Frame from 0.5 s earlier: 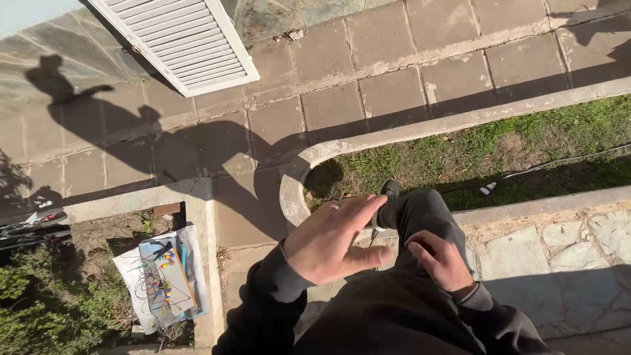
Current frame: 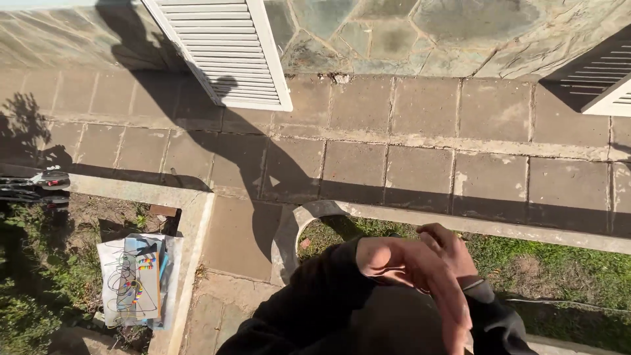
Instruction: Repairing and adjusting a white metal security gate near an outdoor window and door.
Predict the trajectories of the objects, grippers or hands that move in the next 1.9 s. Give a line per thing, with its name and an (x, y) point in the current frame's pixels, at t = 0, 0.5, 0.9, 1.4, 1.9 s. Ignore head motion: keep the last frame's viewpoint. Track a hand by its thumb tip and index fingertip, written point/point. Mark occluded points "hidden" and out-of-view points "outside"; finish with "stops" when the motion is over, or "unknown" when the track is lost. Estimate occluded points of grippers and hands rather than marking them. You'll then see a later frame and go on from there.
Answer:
white louvered shutter: (225, 49) (225, 49) (225, 49) (230, 43) (210, 58)
left hand: (441, 310)/(499, 308) (284, 103)/(283, 83) outside outside outside
right hand: (425, 236)/(422, 231) (389, 119)/(385, 126) outside outside outside

